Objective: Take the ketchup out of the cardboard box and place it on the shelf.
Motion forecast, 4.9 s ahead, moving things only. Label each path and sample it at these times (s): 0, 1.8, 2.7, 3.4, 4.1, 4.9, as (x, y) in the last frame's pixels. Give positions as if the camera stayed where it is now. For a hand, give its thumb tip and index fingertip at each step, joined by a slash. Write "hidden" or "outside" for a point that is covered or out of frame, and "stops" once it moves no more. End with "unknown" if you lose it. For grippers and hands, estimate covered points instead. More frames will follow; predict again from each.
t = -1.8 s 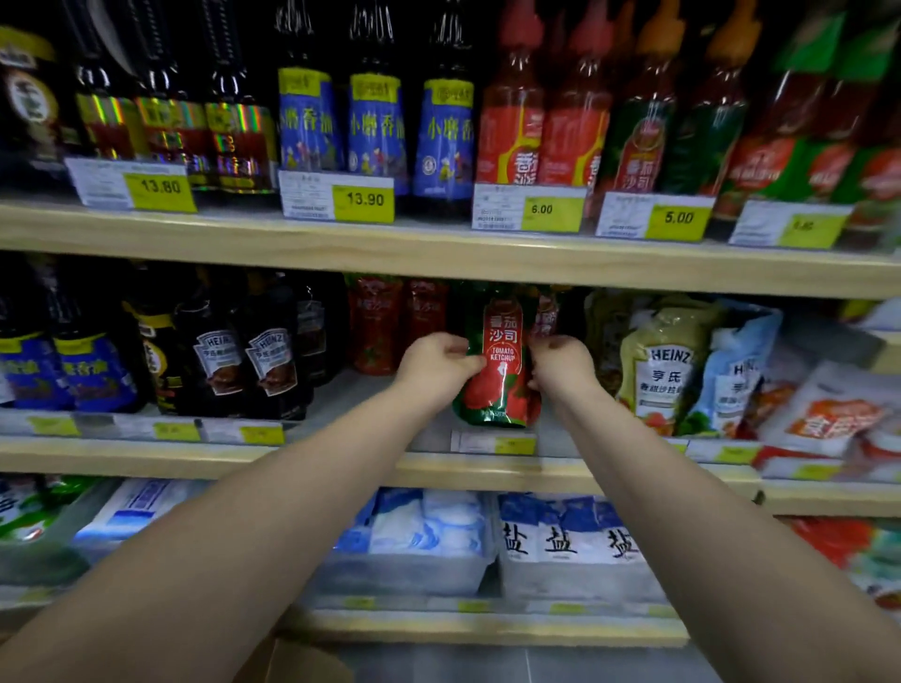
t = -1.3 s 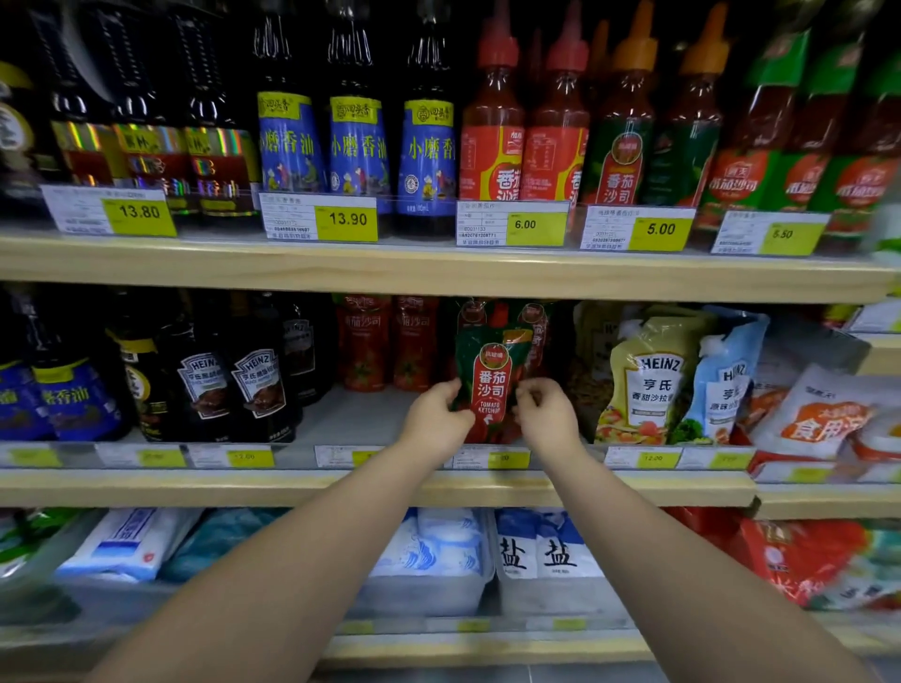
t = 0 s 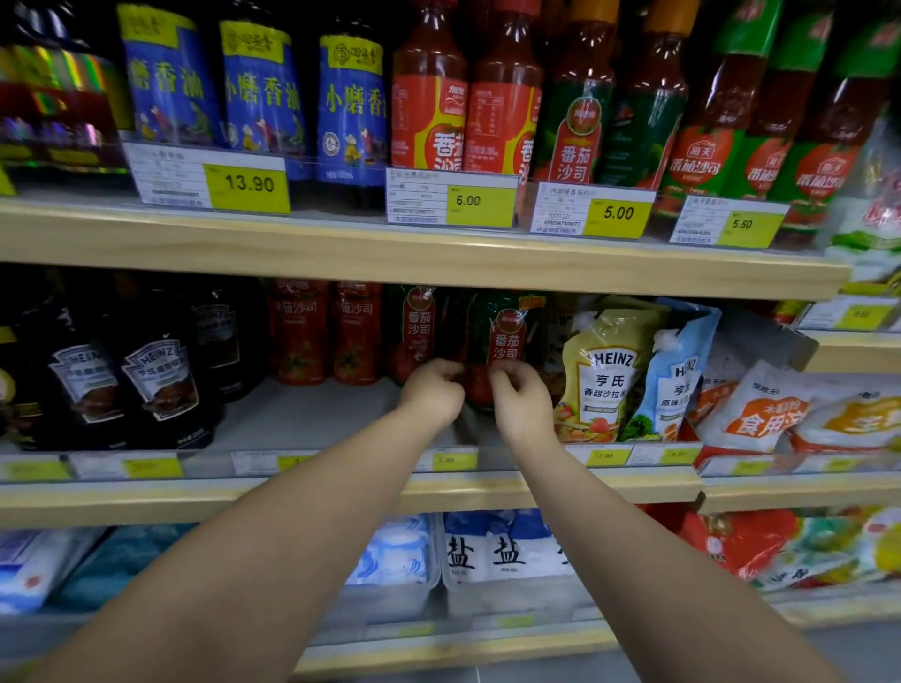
dark green ketchup pouch with red cap: hidden outside outside (233, 479) (408, 370) (427, 352)
left hand: (451, 387)/(462, 367) outside outside (255, 434)/(238, 438) (389, 385)/(377, 355) (409, 401)/(405, 394)
right hand: (497, 369)/(487, 364) outside outside (309, 436)/(297, 462) (442, 364)/(435, 374) (445, 390)/(435, 387)

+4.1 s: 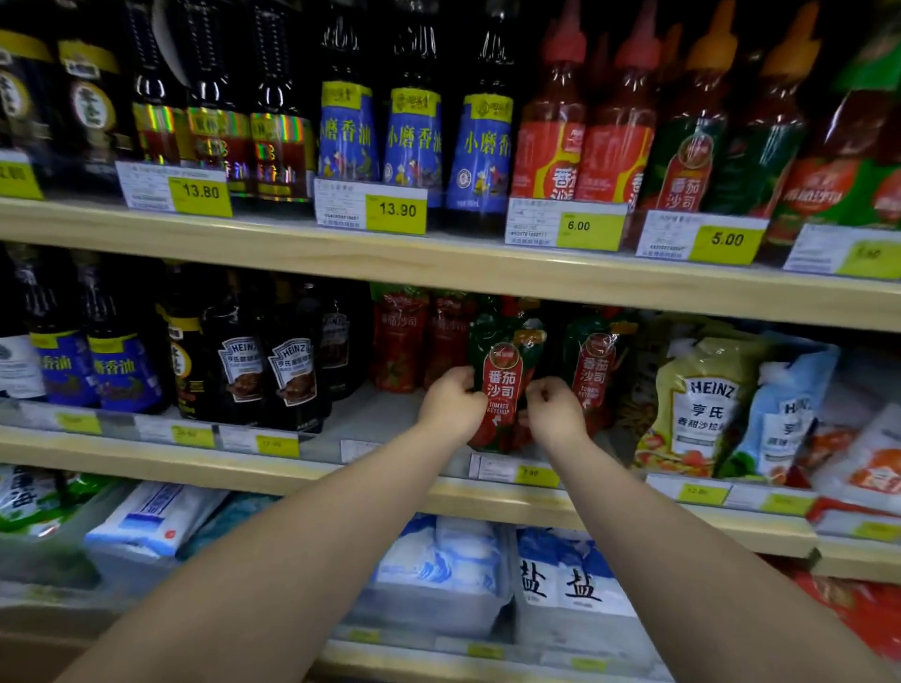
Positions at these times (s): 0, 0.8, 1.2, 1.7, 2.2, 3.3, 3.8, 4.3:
dark green ketchup pouch with red cap: (501, 383) (515, 369) (524, 362) stops
red ketchup pouch with light green top: outside outside outside outside outside outside outside (271, 526)
left hand: (482, 395)/(470, 368) (496, 414)/(491, 409) (491, 400)/(488, 386) (248, 457)/(250, 460) outside outside (78, 608)/(73, 607) (294, 467)/(297, 479)
right hand: (531, 381)/(524, 390) (532, 407)/(521, 405) (538, 394)/(528, 386) (330, 463)/(335, 453) outside outside (94, 608)/(93, 633) (336, 473)/(326, 496)

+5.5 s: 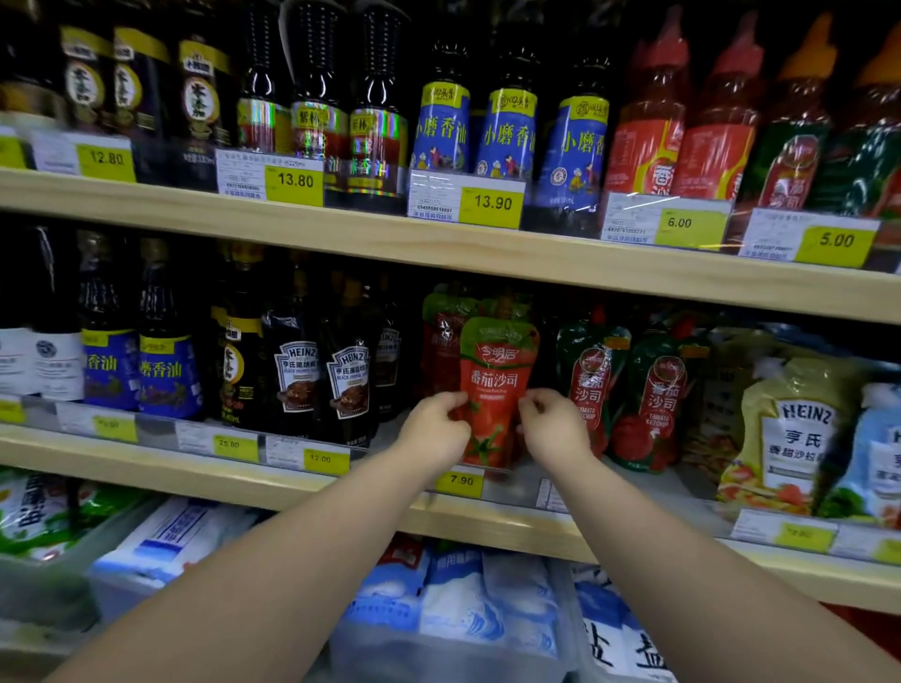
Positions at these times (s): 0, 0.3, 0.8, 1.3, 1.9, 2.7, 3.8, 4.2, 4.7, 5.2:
red ketchup pouch with light green top: (494, 390) (493, 388) (508, 372) (515, 370) stops
red ketchup pouch with light green top: hidden hidden hidden hidden outside outside (126, 661) (315, 514) (435, 357) (433, 375)
left hand: (460, 423)/(464, 389) (463, 437)/(467, 429) (489, 424)/(482, 413) (374, 396)/(385, 377) outside outside (142, 613)/(141, 629) (294, 485)/(298, 501) (439, 386)/(411, 351) (426, 422)/(415, 380)
right hand: (524, 392)/(517, 394) (515, 405)/(505, 406) (522, 402)/(510, 416) (433, 404)/(437, 399) outside/(7, 682) outside (251, 517)/(239, 521) (387, 503)/(381, 533) (474, 368)/(464, 382) (469, 407)/(457, 416)

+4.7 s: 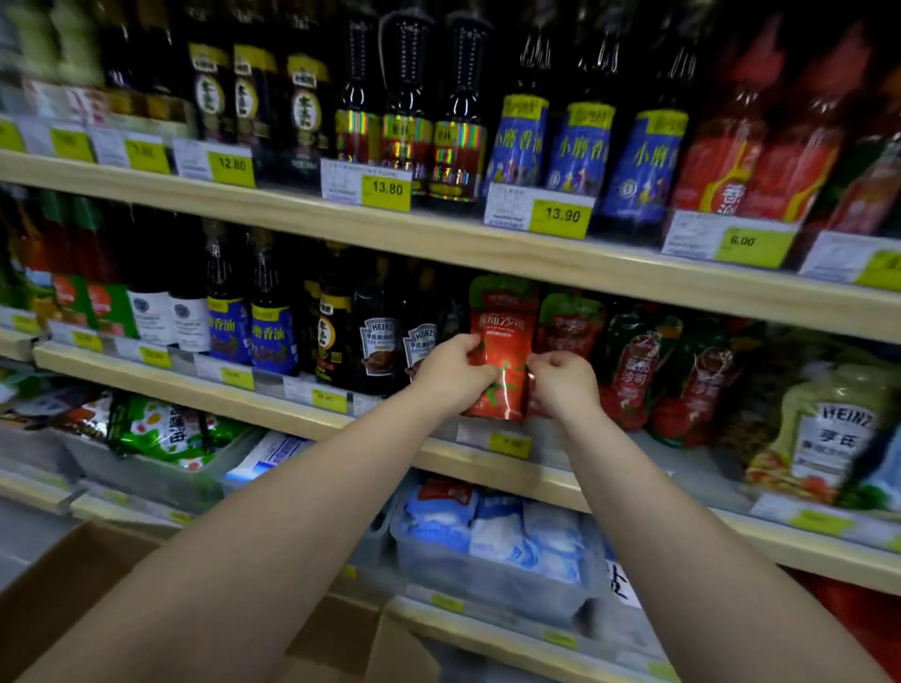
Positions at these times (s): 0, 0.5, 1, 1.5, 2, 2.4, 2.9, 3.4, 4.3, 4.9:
red ketchup pouch with light green top: (501, 348) (496, 357) (485, 360) (490, 363) (497, 349) (497, 339) (501, 338) (501, 360) (281, 448) (293, 441)
left hand: (500, 366)/(476, 330) (486, 392)/(476, 353) (477, 403)/(462, 387) (476, 389)/(459, 378) (499, 375)/(486, 357) (502, 381)/(485, 371) (509, 383)/(486, 365) (505, 347)/(487, 350) (257, 409)/(296, 427) (272, 402)/(297, 424)
right hand: (531, 350)/(522, 363) (523, 381)/(512, 387) (519, 381)/(517, 376) (523, 384)/(517, 380) (520, 372)/(514, 377) (526, 362)/(517, 365) (515, 368)/(516, 367) (518, 408)/(514, 398) (371, 438)/(364, 454) (367, 448)/(371, 449)

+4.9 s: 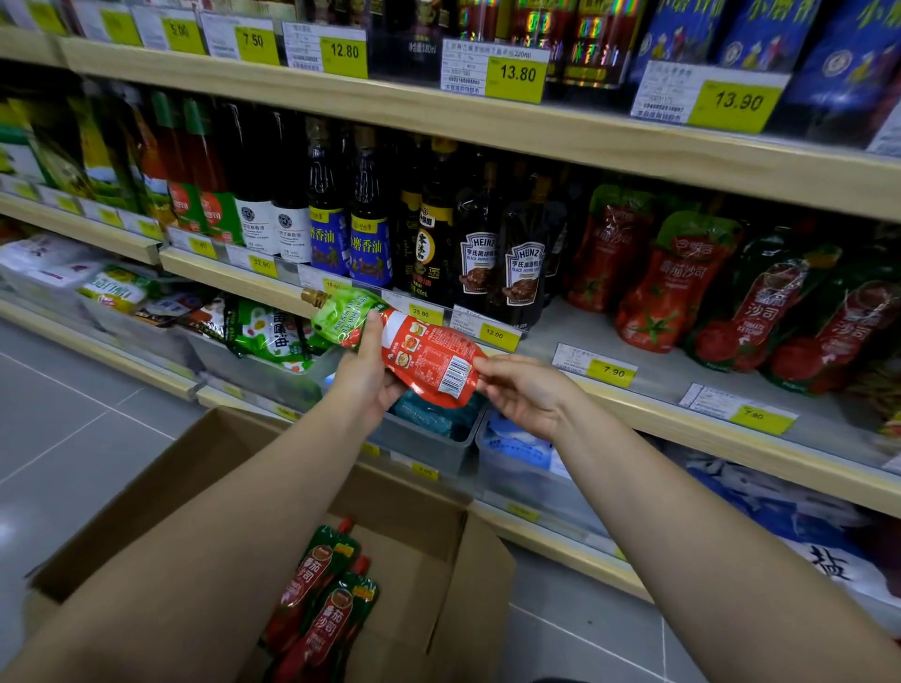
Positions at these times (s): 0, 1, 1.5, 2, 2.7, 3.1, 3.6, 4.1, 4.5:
red ketchup pouch with light green top: (408, 349) (503, 311) (595, 317) (623, 274) (608, 287) (591, 271) (607, 263) stops
left hand: (379, 313)/(397, 337) (489, 256)/(498, 290) (559, 317)/(572, 325) (608, 276)/(610, 267) (592, 320)/(578, 318) (586, 310)/(575, 304) (561, 284)/(573, 276) (337, 495)/(332, 492) (299, 556)/(295, 555)
right hand: (470, 363)/(474, 365) (502, 359)/(519, 304) (643, 325)/(635, 339) (674, 280)/(659, 292) (640, 324)/(632, 324) (618, 315)/(609, 310) (628, 297)/(624, 278) (390, 460)/(397, 444) (346, 560)/(349, 563)

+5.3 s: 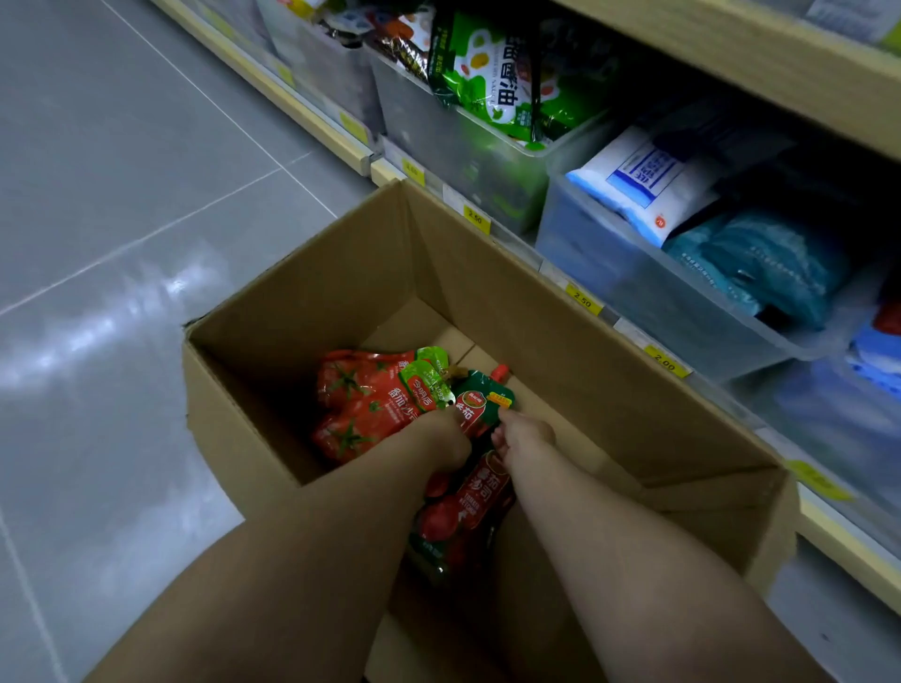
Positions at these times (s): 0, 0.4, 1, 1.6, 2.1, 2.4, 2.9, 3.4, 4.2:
dark green ketchup pouch with red cap: (465, 420) (471, 406) (716, 303) outside outside outside hidden hidden hidden
left hand: (461, 437)/(458, 423) (456, 410)/(451, 405) (689, 288)/(694, 301) unknown
right hand: (498, 415)/(497, 415) (510, 389)/(507, 387) outside unknown

